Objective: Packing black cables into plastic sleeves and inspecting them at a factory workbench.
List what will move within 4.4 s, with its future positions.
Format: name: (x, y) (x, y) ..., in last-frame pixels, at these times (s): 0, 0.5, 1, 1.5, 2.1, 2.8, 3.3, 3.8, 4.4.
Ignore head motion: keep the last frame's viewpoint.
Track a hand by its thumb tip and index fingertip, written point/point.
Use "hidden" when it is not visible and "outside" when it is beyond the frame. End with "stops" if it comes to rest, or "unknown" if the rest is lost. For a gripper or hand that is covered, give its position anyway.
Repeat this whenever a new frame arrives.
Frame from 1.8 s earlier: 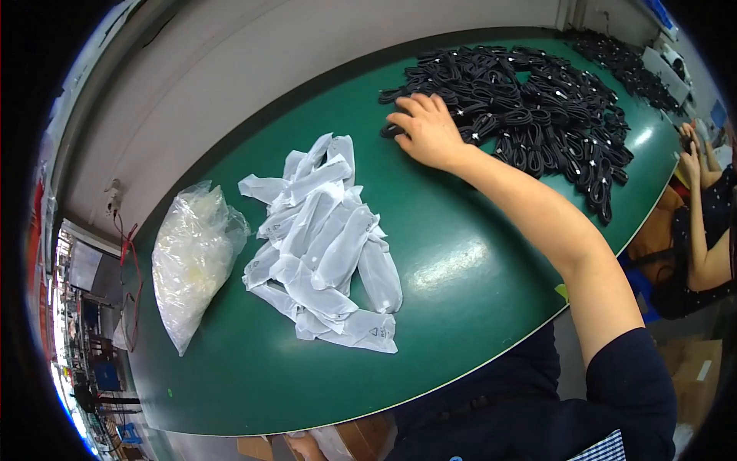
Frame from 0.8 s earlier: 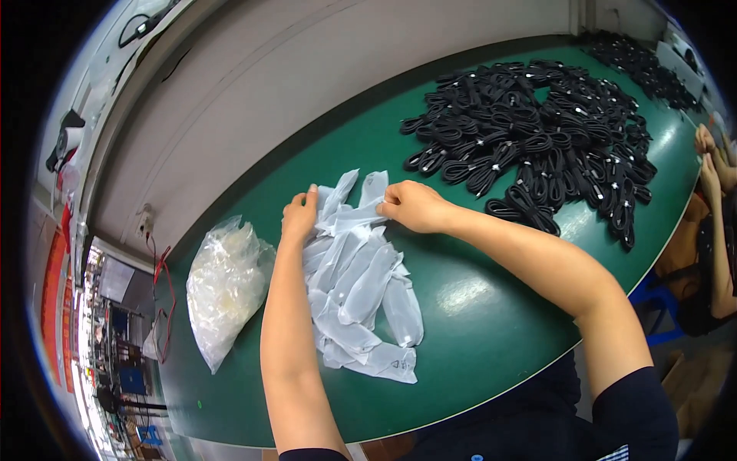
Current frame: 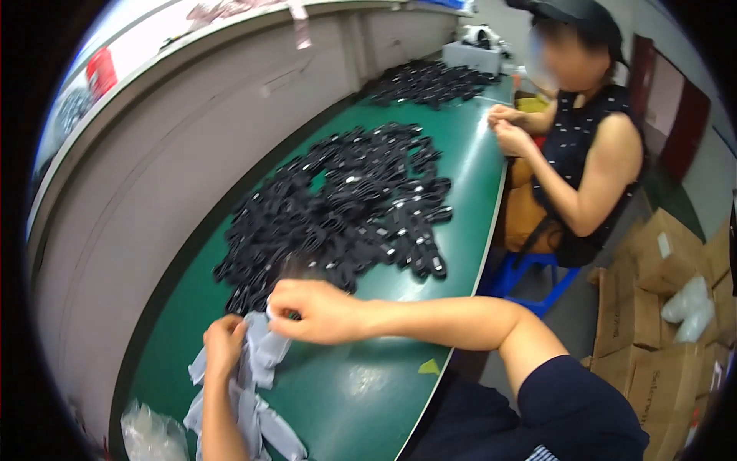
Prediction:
bunch of white plastic sleeves: (273, 343) (303, 327) (267, 336) (333, 308) (305, 266) (348, 294) (258, 289) (307, 294) (266, 288)
left hand: (244, 325)/(241, 324) (199, 322)/(204, 335) (223, 284)/(234, 280) (266, 302)/(255, 306) (240, 315)/(224, 319) (260, 338)/(253, 341) (228, 276)/(237, 278) (203, 332)/(199, 340) (201, 241)/(203, 228)
right hand: (277, 326)/(290, 320) (284, 308)/(300, 301) (247, 303)/(258, 301) (282, 269)/(280, 267) (277, 231)/(281, 238) (308, 264)/(302, 255) (249, 308)/(244, 262) (269, 263)/(272, 266) (228, 268)/(228, 260)

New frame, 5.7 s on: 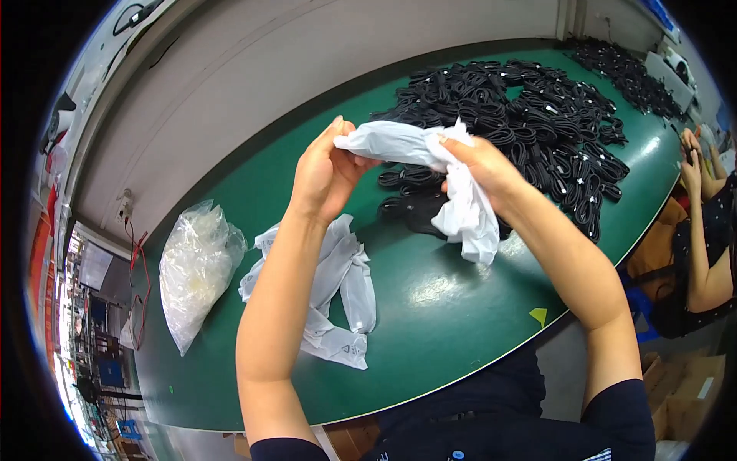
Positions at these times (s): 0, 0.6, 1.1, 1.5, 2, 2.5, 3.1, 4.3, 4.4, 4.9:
bunch of white plastic sleeves: (463, 202) (477, 98) (458, 240) (384, 262) (433, 160) (461, 175) (477, 183) (438, 150) (447, 133) (474, 144)
left hand: (334, 116)/(348, 129) (292, 209)/(288, 206) (270, 231)/(270, 235) (274, 178)/(272, 185) (252, 130)/(265, 152) (383, 188)/(402, 178) (336, 68)/(345, 72) (309, 243)/(290, 230) (327, 232)/(312, 219) (311, 117)/(312, 131)
right hand: (439, 138)/(429, 148) (464, 40)/(465, 53) (409, 217)/(406, 215) (337, 292)/(311, 287) (395, 114)/(399, 116) (449, 95)/(433, 105) (449, 124)/(438, 123) (405, 105)/(408, 111) (422, 80)/(424, 89) (428, 91)/(443, 104)

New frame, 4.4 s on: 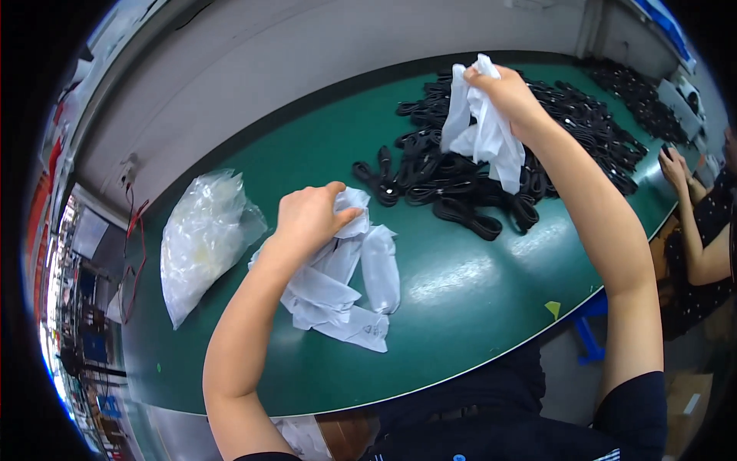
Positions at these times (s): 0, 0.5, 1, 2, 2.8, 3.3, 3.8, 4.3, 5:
bunch of white plastic sleeves: (484, 127) (512, 139) (478, 190) (517, 91) (414, 164) (451, 166) (468, 218) (538, 237) (542, 166)
left hand: (354, 208)/(338, 194) (359, 90)/(356, 104) (359, 54)/(388, 56) (378, 74)/(386, 90) (355, 30)/(417, 52) (389, 65)/(395, 83) (371, 161)/(369, 153) (477, 116)/(471, 103) (542, 135)/(539, 138)
right hand: (468, 74)/(468, 83) (478, 84)/(486, 98) (471, 106)/(440, 124) (492, 29)/(496, 45) (397, 93)/(396, 76) (444, 106)/(443, 106) (441, 188)/(434, 173) (526, 198)/(523, 190) (558, 115)/(556, 110)

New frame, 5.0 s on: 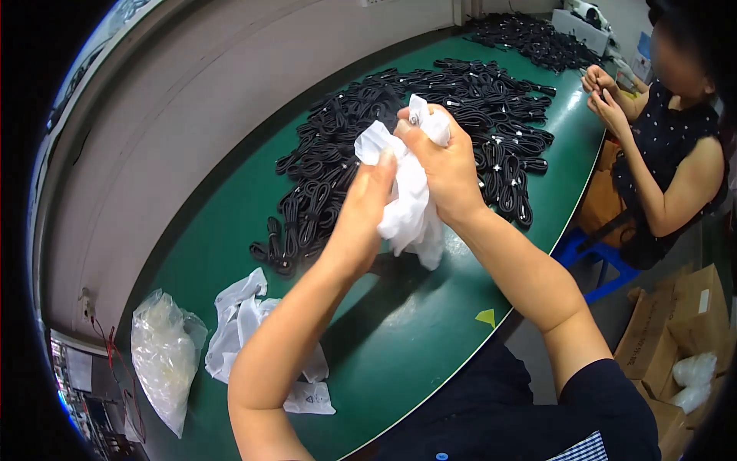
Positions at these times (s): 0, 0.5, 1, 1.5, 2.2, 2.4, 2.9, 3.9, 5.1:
bunch of white plastic sleeves: (407, 190) (371, 200) (293, 245) (238, 454) hidden hidden hidden hidden hidden
bunch of white plastic sleeves: hidden hidden hidden hidden hidden (237, 291) (237, 291) (240, 287) (309, 156)
left hand: (392, 158)/(399, 155) (386, 215)/(341, 146) (285, 231)/(291, 204) (191, 440)/(192, 417) (361, 455)/(351, 451) (355, 433)/(348, 427) (346, 440)/(338, 436) outside (242, 292)/(238, 275)
right hand: (401, 125)/(400, 118) (379, 143)/(352, 146) (281, 189)/(257, 185) (187, 448)/(174, 427) outside outside (261, 416)/(236, 406) (256, 284)/(240, 282) (294, 96)/(284, 105)

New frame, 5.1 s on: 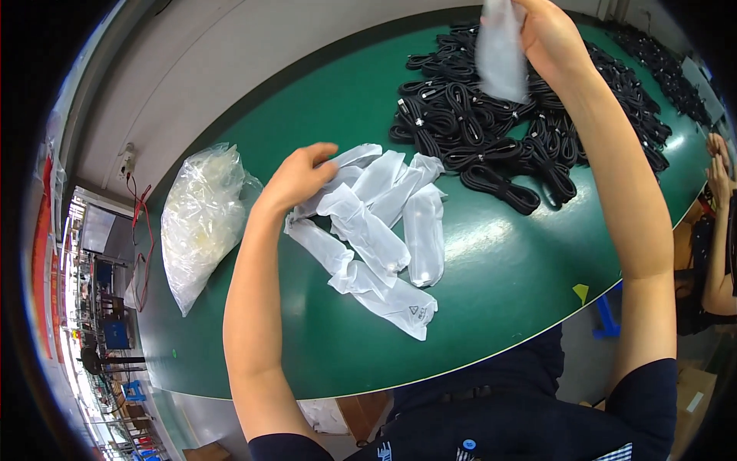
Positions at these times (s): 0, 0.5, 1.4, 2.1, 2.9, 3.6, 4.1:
bunch of white plastic sleeves: (502, 52) (513, 223) (502, 101) (451, 178) (485, 234) (450, 244) (475, 220)
small bunch of white plastic sleeves: (351, 159) (325, 117) (333, 182) (271, 256) (225, 196) (277, 215) (270, 264)
white sleeve with printed symbol: (397, 303) (397, 303) (397, 303) (397, 303) (397, 303) (410, 254) hidden
coiled black cable: hidden hidden hidden hidden hidden (386, 273) (426, 246)
left hand: (336, 164)/(335, 148) (309, 75)/(321, 80) (319, 161)/(325, 151) (349, 240)/(338, 222) (213, 148)/(214, 138) (270, 157)/(269, 164) (277, 200)/(268, 197)
right hand: outside (449, 278)/(428, 262) (521, 9)/(499, 5) (398, 212)/(394, 205) (441, 194)/(479, 197) (439, 212)/(446, 204) (468, 127)/(468, 133)

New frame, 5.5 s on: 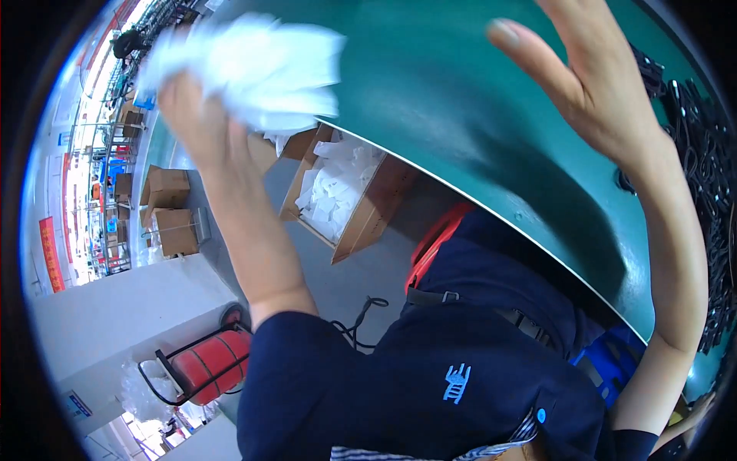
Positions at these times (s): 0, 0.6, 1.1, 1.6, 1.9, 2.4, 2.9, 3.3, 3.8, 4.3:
coiled black cable: (636, 184) (636, 184) (636, 184) (636, 184) (636, 184) (636, 184) (676, 192) (695, 177) (683, 172) hidden
coiled black cable: (650, 153) (650, 153) (650, 153) (650, 153) (650, 153) (650, 153) (690, 169) hidden hidden hidden
coiled black cable: hidden hidden hidden hidden (666, 62) (666, 62) (666, 62) (666, 62) (697, 97) hidden
coiled black cable: hidden hidden hidden hidden hidden hidden (697, 263) (697, 263) (692, 265) (709, 283)
left hand: (238, 64)/(245, 45) (423, 142)/(418, 128) (475, 144)/(473, 127) (511, 127)/(508, 103) (481, 102)/(476, 74) (489, 111)/(482, 42) (668, 201)/(696, 194) (693, 191)/(716, 177) (702, 141)/(694, 106) (727, 245)/(733, 220)
right hand: (512, 50)/outside (431, 188)/(415, 131) (425, 193)/(415, 142) (586, 68)/(594, 46) (646, 90)/(649, 77) (692, 146)/(705, 121) (689, 305)/(714, 301) (708, 278)/(722, 279) (700, 262)/(705, 272) (711, 277)/(725, 271)

